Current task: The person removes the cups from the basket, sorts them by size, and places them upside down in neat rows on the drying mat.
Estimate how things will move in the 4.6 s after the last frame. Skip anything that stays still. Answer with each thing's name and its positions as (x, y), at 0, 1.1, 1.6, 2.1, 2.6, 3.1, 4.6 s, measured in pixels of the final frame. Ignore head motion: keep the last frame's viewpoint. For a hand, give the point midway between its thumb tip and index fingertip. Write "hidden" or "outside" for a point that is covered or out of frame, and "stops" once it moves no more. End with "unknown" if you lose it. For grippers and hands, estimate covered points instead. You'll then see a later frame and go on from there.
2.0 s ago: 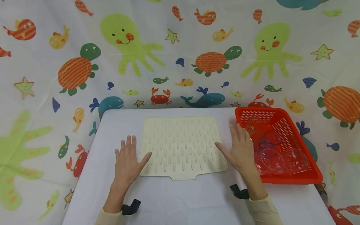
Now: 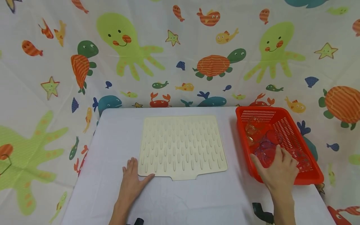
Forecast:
clear colorless tumbler: (268, 159) (268, 159) (269, 160) (269, 161) (268, 161) (268, 161) (264, 148)
right hand: (264, 151) (272, 159) (272, 159) (271, 161) (269, 160) (269, 160) (264, 144)

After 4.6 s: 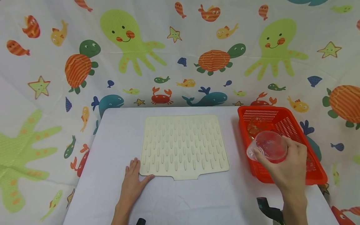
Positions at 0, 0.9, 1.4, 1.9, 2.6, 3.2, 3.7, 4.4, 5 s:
clear colorless tumbler: (267, 148) (230, 151) (220, 153) (213, 156) (205, 157) (199, 157) (193, 162) (190, 167) (191, 170)
left hand: (142, 169) (142, 169) (142, 169) (141, 170) (143, 167) (163, 159) (184, 162) (186, 167) (189, 170)
right hand: (267, 145) (228, 151) (219, 154) (211, 157) (203, 157) (196, 158) (190, 162) (187, 167) (188, 171)

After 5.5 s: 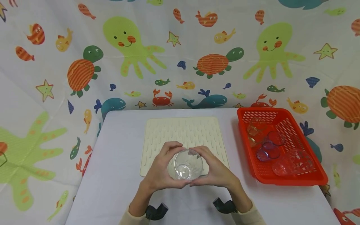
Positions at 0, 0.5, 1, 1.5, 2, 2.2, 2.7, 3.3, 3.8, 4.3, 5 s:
clear colorless tumbler: (187, 167) (186, 164) (179, 161) (176, 164) (176, 165) (177, 165) (172, 156) (167, 138) (159, 125) (158, 122) (156, 121)
left hand: (185, 166) (184, 163) (175, 161) (158, 166) (158, 174) (160, 176) (150, 168) (144, 170) stops
right hand: (186, 168) (180, 173) (178, 171) (188, 166) (187, 157) (182, 155) (172, 145) (164, 125) (154, 117) (153, 114) (151, 113)

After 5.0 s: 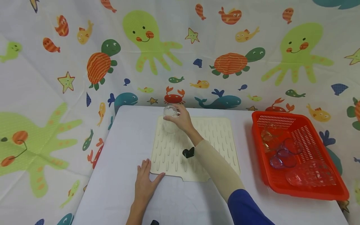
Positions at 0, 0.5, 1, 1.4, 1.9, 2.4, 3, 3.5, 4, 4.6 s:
right hand: (165, 111) (163, 111) (164, 112) (166, 110) (169, 104) (171, 106) (182, 114) (205, 119) (228, 123) (257, 128)

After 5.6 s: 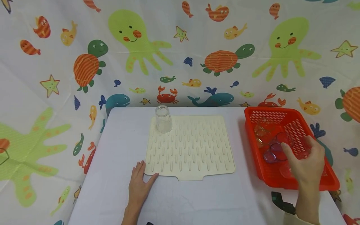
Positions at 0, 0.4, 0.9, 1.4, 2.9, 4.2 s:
translucent pink tumbler: (292, 169) (292, 169) (292, 169) (304, 167) (308, 164) (281, 161)
right hand: (296, 141) (310, 151) (312, 161) (314, 166) (319, 159) (283, 147)

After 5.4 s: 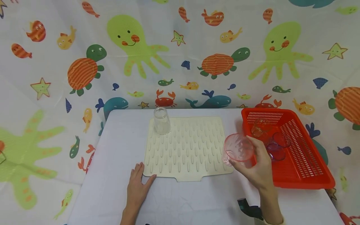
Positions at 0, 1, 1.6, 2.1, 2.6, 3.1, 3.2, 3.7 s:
translucent pink tumbler: (237, 150) (218, 155) (211, 159) (204, 164) (197, 172) (195, 177) stops
right hand: (235, 149) (215, 155) (207, 159) (200, 164) (194, 172) (191, 177) stops

